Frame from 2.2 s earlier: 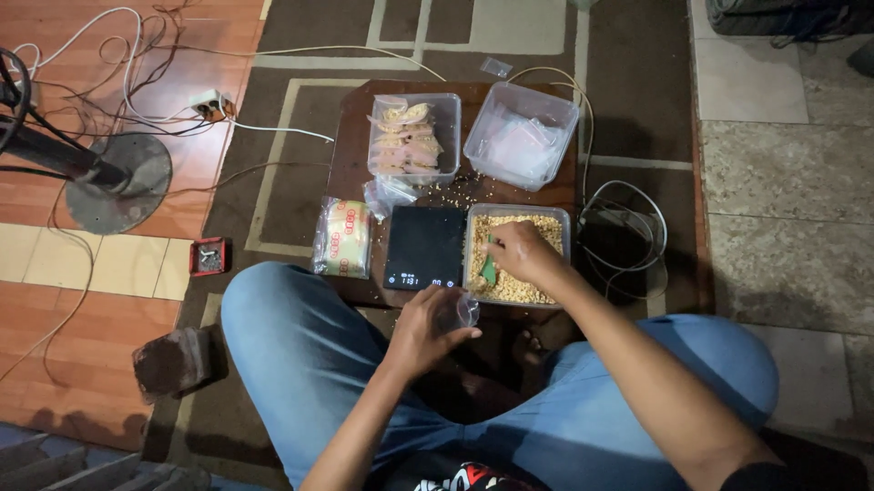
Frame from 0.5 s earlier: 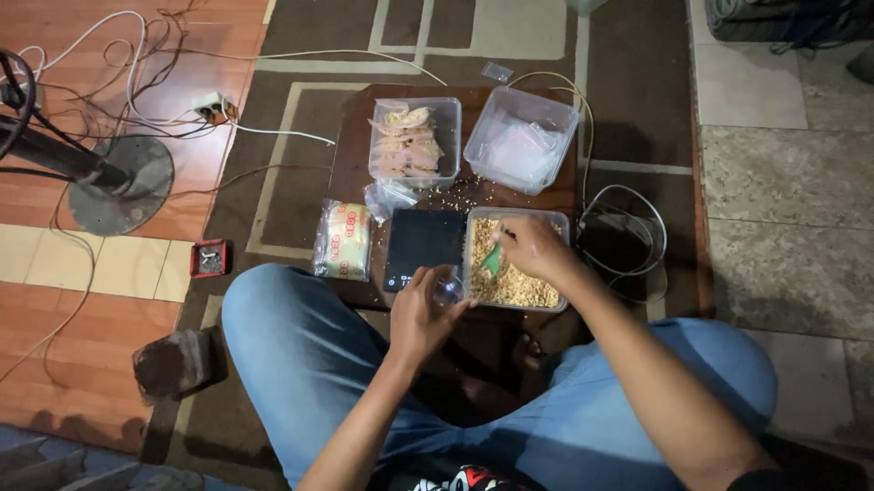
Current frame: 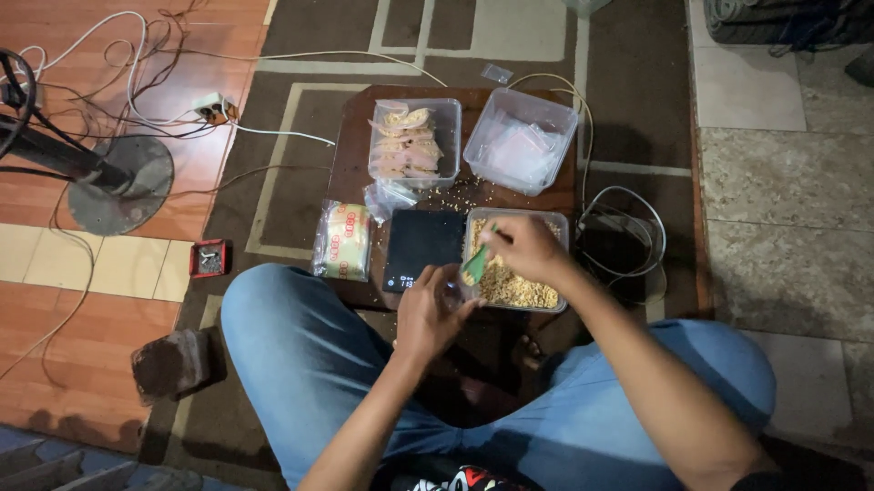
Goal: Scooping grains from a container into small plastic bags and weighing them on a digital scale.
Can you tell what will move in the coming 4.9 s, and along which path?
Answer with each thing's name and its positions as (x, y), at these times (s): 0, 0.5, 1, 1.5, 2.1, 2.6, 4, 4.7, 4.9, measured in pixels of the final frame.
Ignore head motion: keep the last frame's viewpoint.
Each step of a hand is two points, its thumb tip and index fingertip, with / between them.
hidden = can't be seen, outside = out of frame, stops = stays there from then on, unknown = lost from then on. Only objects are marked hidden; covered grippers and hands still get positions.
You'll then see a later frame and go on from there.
green plastic spoon: (478, 262) (493, 253) (496, 250) (467, 273) (495, 255) (464, 277) (471, 266) (496, 247) (479, 256)
right hand: (489, 235)/(484, 244) (497, 238)/(504, 247) (508, 228)/(504, 240) (478, 247)/(468, 252) (502, 240)/(502, 250) (473, 254)/(463, 261) (484, 241)/(475, 245) (512, 225)/(508, 241) (494, 232)/(491, 244)

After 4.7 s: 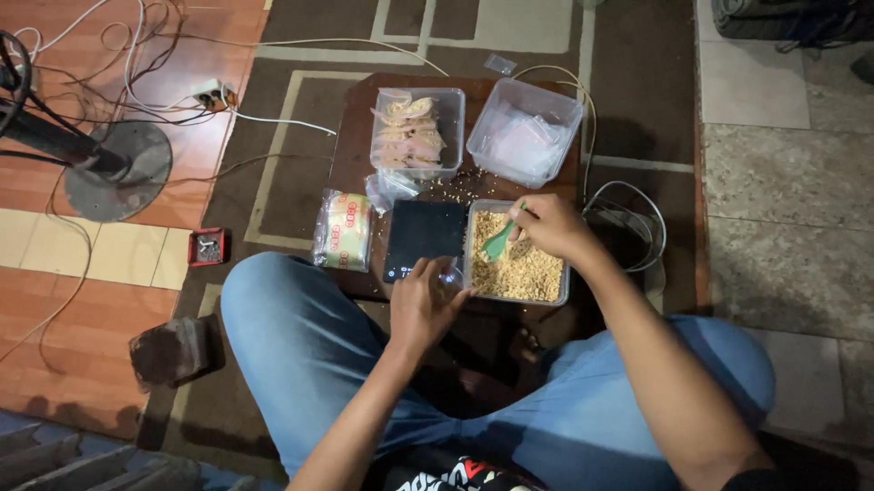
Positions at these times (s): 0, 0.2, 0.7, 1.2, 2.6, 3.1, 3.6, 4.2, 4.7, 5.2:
green plastic spoon: (498, 240) (482, 249) (488, 256) (500, 239) (501, 242) (471, 263) (491, 252) (466, 269) (485, 254) (493, 240)
right hand: (515, 218)/(510, 234) (497, 224)/(494, 237) (499, 251)/(491, 241) (514, 218)/(506, 235) (512, 223)/(506, 230) (483, 239)/(473, 244) (499, 241)/(493, 246) (478, 246)/(472, 256) (498, 246)/(488, 242) (510, 217)/(500, 232)

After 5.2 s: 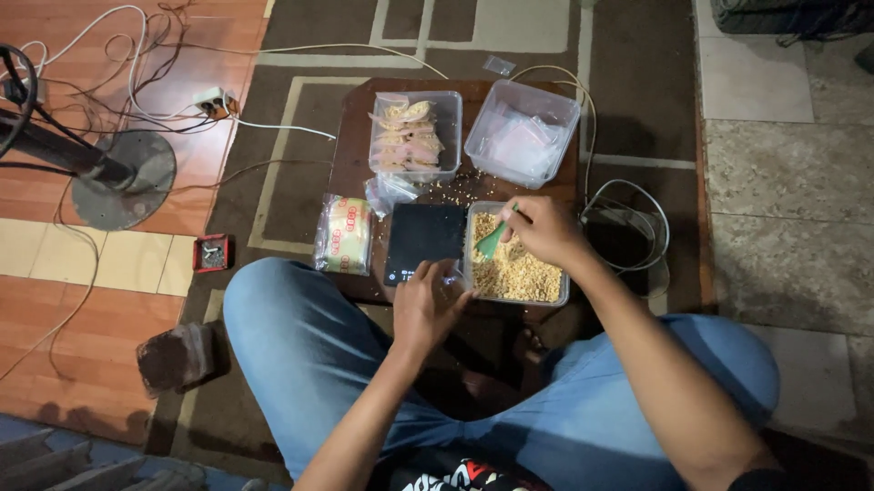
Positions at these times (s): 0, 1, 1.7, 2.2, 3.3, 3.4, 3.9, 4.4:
green plastic spoon: (492, 240) (495, 250) (482, 244) (496, 246) (497, 250) (499, 248) (469, 264) (498, 249)
right hand: (507, 217)/(498, 232) (508, 231)/(501, 245) (493, 225)/(491, 229) (510, 228)/(503, 245) (508, 236)/(504, 245) (513, 229)/(506, 244) (484, 239)/(475, 247) (512, 233)/(506, 244)

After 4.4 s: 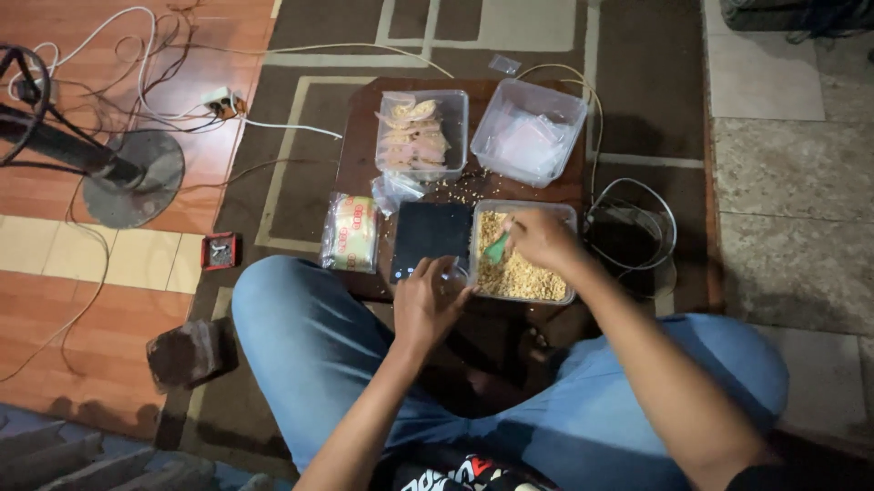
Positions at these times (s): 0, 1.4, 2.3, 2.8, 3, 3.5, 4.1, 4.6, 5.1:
small clear plastic bag: (455, 277) (455, 271) (397, 222) (433, 237) stops
left hand: (471, 293)/(453, 265) (470, 296)/(454, 265) (407, 247)/(409, 205) (436, 252)/(432, 222) (438, 243)/(430, 226) (443, 258)/(436, 214) (447, 248)/(434, 208) (436, 264)/(444, 219) (436, 249)/(442, 209)
right hand: (512, 231)/(506, 241) (506, 216)/(500, 232) (536, 252)/(540, 241) (651, 307)/(641, 294) (639, 301)/(633, 290) (647, 293)/(638, 293) (662, 295)/(652, 296) (658, 298)/(649, 293) (612, 267)/(605, 255)

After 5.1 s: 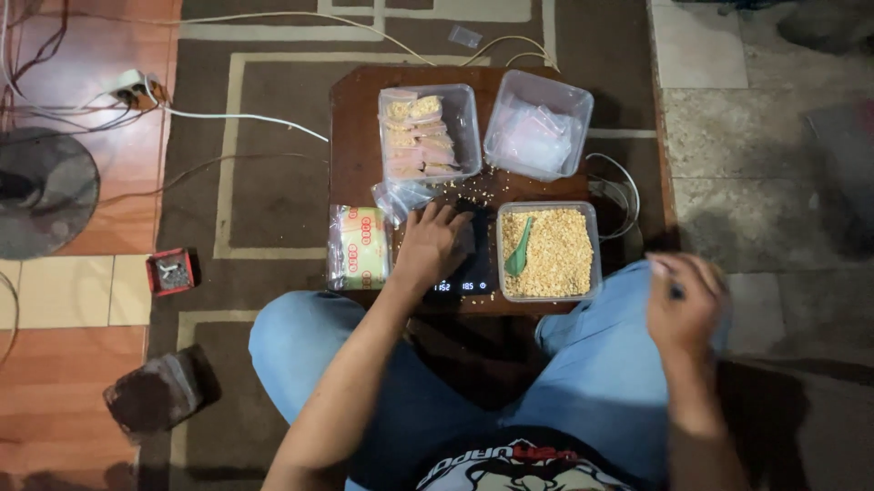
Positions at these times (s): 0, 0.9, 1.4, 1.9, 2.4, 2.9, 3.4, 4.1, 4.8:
green plastic spoon: (519, 251) (517, 259) (528, 260) hidden hidden hidden hidden (533, 264) (533, 264)
small clear plastic bag: (463, 239) (463, 225) (464, 210) (478, 239) (485, 235) (486, 237) (481, 257) (428, 171) hidden
left hand: (459, 250)/(466, 209) (463, 235)/(465, 226) (454, 215)/(457, 207) (467, 230)/(461, 228) (476, 239)/(472, 230) (481, 233)/(477, 227) (483, 242)/(475, 252) (389, 212)/(368, 185) (408, 211)/(377, 186)
right hand: (656, 267)/(651, 257) (514, 229)/(519, 224) (548, 248)/(551, 244) (497, 233)/(493, 221) (503, 226)/(506, 226) (492, 232)/(492, 234) (489, 236)/(492, 255) (453, 185)/(439, 181) (439, 206)/(434, 174)

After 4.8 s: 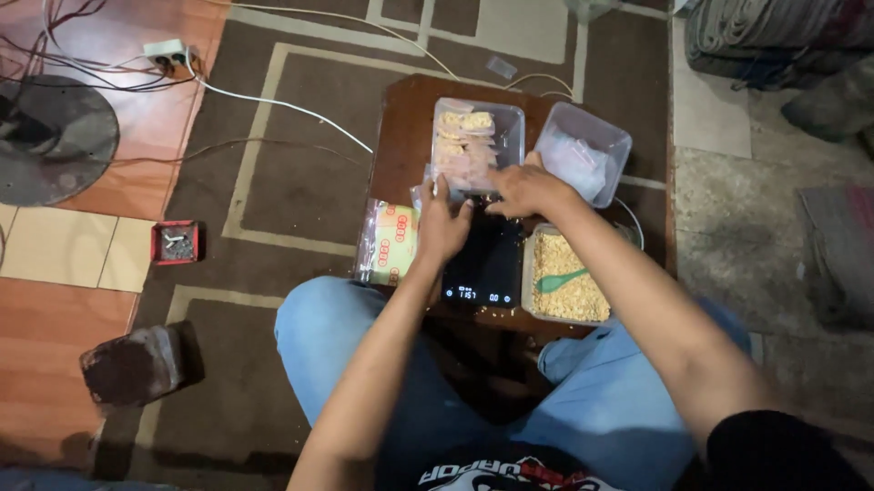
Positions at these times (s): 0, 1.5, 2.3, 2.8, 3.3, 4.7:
small clear plastic bag: hidden hidden (601, 162) (564, 244) (538, 280) (563, 295)
left hand: (472, 205)/(443, 177) (472, 201)/(451, 177) (476, 204)/(457, 179) (543, 233)/(543, 220) (541, 260)/(543, 258) (543, 268)/(552, 270)
right hand: (496, 207)/(492, 177) (597, 154)/(600, 136) (617, 158)/(618, 158) (585, 241)/(580, 216) (558, 271)/(559, 248) (565, 264)/(562, 238)

